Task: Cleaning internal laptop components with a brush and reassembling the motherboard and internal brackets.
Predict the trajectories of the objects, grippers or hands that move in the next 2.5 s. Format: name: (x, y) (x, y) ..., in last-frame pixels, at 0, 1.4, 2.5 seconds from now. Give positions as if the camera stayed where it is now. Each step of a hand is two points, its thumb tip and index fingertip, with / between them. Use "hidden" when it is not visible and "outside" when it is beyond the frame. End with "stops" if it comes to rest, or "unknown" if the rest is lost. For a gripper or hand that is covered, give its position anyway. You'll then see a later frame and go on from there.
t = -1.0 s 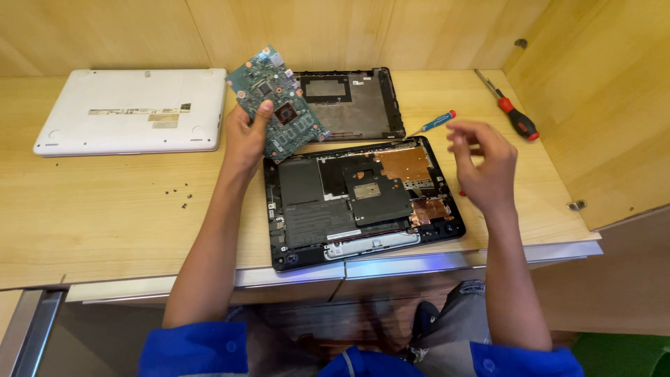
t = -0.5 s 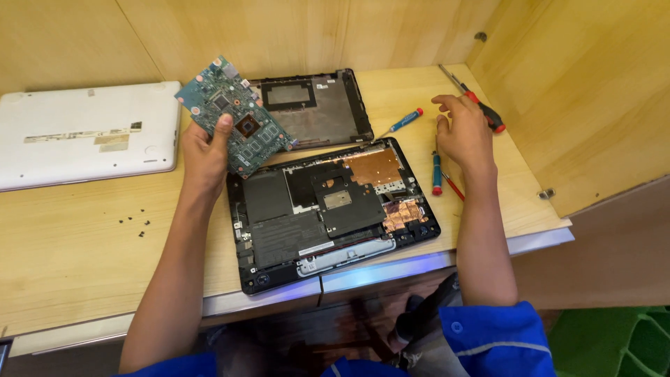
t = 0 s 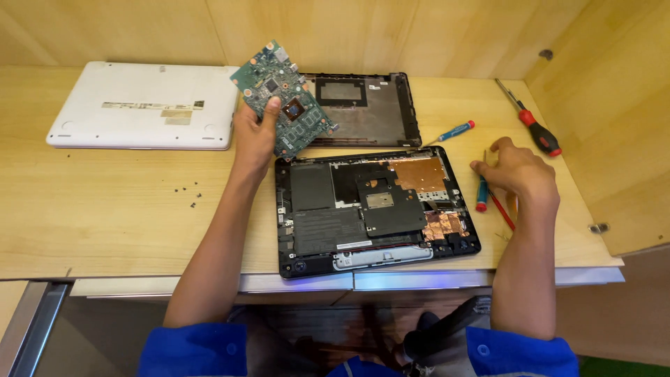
green laptop motherboard: (283, 101) (255, 92) (234, 86)
left hand: (277, 96)/(278, 90) (248, 91)/(248, 89) (224, 85)/(221, 77)
right hand: (474, 157)/(497, 152) (500, 139)/(497, 122) (563, 165)/(564, 153)

